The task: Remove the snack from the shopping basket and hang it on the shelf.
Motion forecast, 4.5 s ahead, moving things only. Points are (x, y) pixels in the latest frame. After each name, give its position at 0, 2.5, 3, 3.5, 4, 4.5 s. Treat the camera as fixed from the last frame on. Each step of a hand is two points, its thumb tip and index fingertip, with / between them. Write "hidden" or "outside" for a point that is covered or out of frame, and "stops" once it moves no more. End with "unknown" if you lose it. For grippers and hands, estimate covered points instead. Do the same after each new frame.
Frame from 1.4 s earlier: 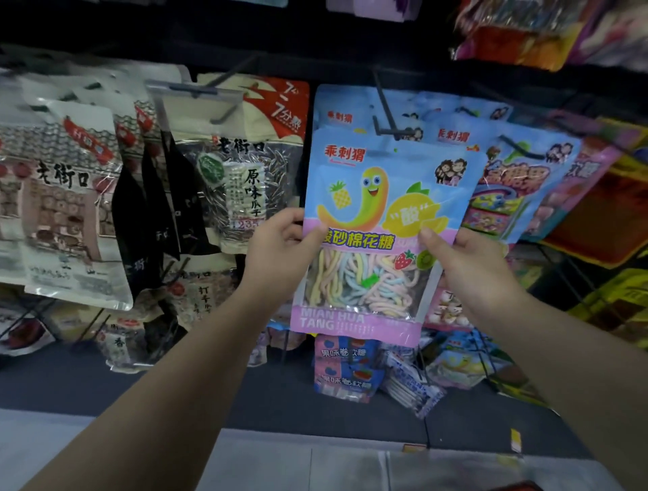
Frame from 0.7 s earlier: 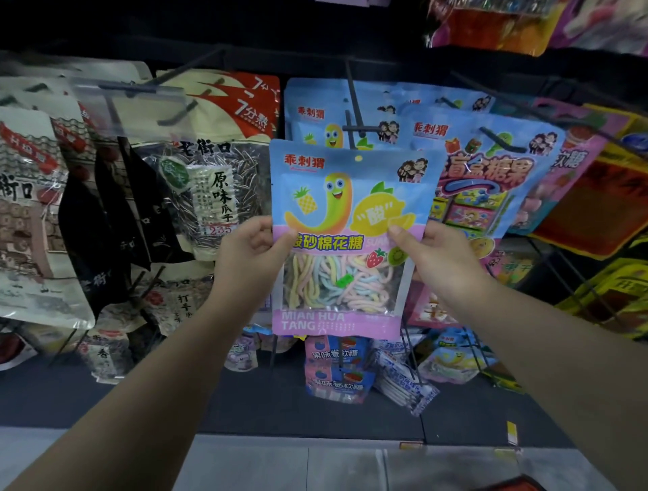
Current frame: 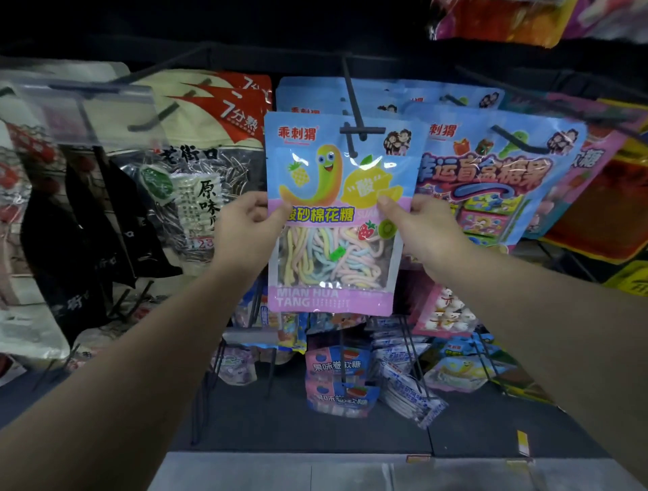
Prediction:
blue and pink marshmallow bag: (339, 215) hidden hidden (337, 145) stops
blue and pink marshmallow bag: hidden hidden outside (435, 400) (348, 282) (341, 262)

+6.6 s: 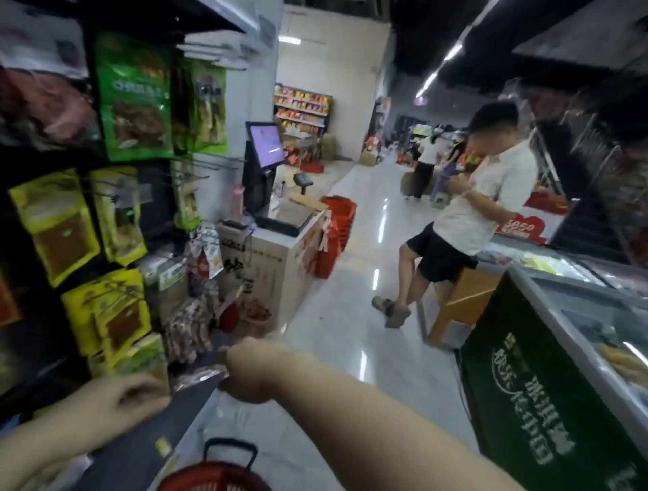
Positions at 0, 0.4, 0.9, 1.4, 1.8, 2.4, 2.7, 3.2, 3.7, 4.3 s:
left hand: (171, 406)/(171, 399) outside outside outside outside outside outside outside unknown
right hand: (222, 380)/(226, 362) outside outside outside outside outside outside outside outside unknown

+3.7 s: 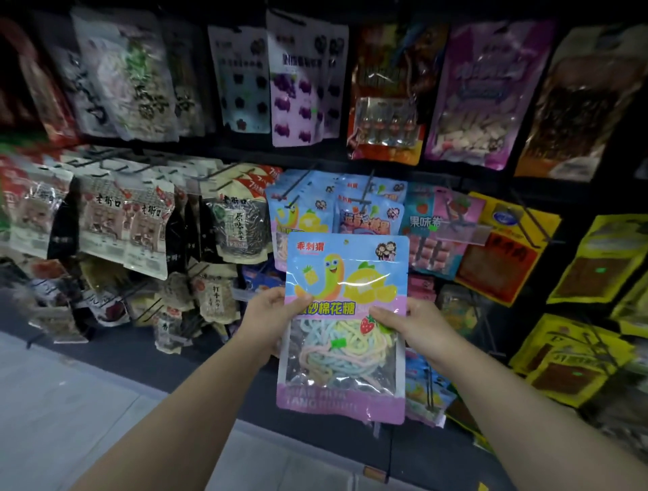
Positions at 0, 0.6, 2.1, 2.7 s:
blue and pink marshmallow bag: (344, 324) (278, 266) (289, 242) (296, 228)
left hand: (310, 295)/(305, 303) (258, 248)/(260, 252) (279, 234)/(276, 239) (305, 295)/(295, 300)
right hand: (370, 309)/(368, 308) (315, 255)/(320, 269) (322, 237)/(328, 246) (342, 302)/(348, 300)

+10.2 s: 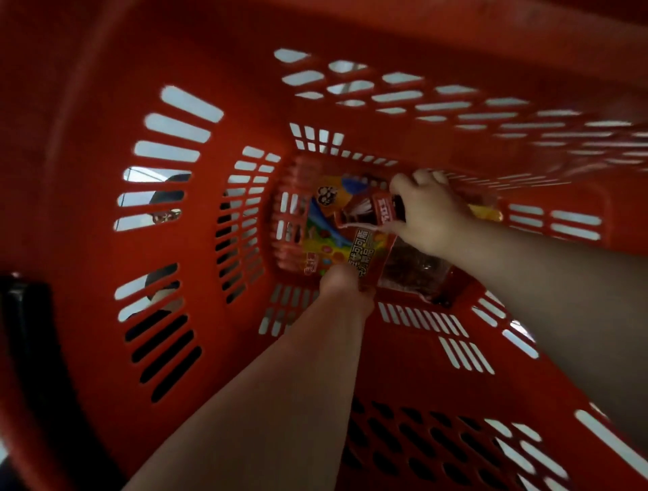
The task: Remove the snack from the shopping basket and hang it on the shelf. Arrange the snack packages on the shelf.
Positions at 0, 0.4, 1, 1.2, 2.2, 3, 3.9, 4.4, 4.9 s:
orange chocolate candy bag: (380, 238) (384, 260) hidden hidden hidden hidden hidden hidden hidden
right hand: (380, 223)/(392, 185) (423, 250)/(409, 236) unknown

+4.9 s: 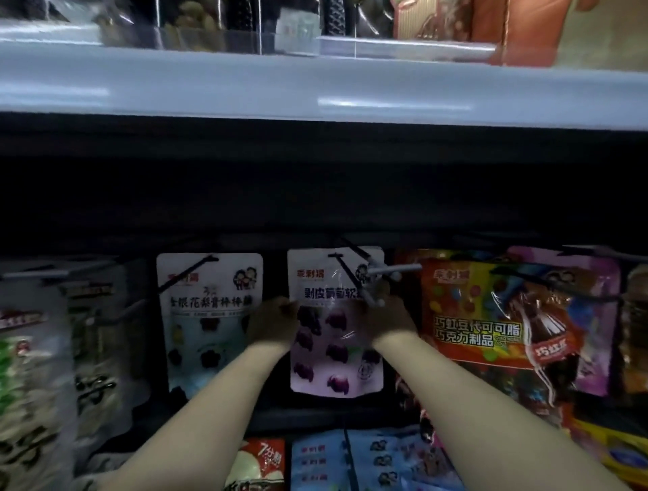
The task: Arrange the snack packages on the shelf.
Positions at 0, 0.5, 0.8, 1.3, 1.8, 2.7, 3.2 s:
left hand: (293, 298)/(293, 308) (297, 393)/(290, 369) outside outside outside outside outside
right hand: (364, 303)/(374, 285) (367, 381)/(371, 342) outside/(395, 480) outside outside outside outside

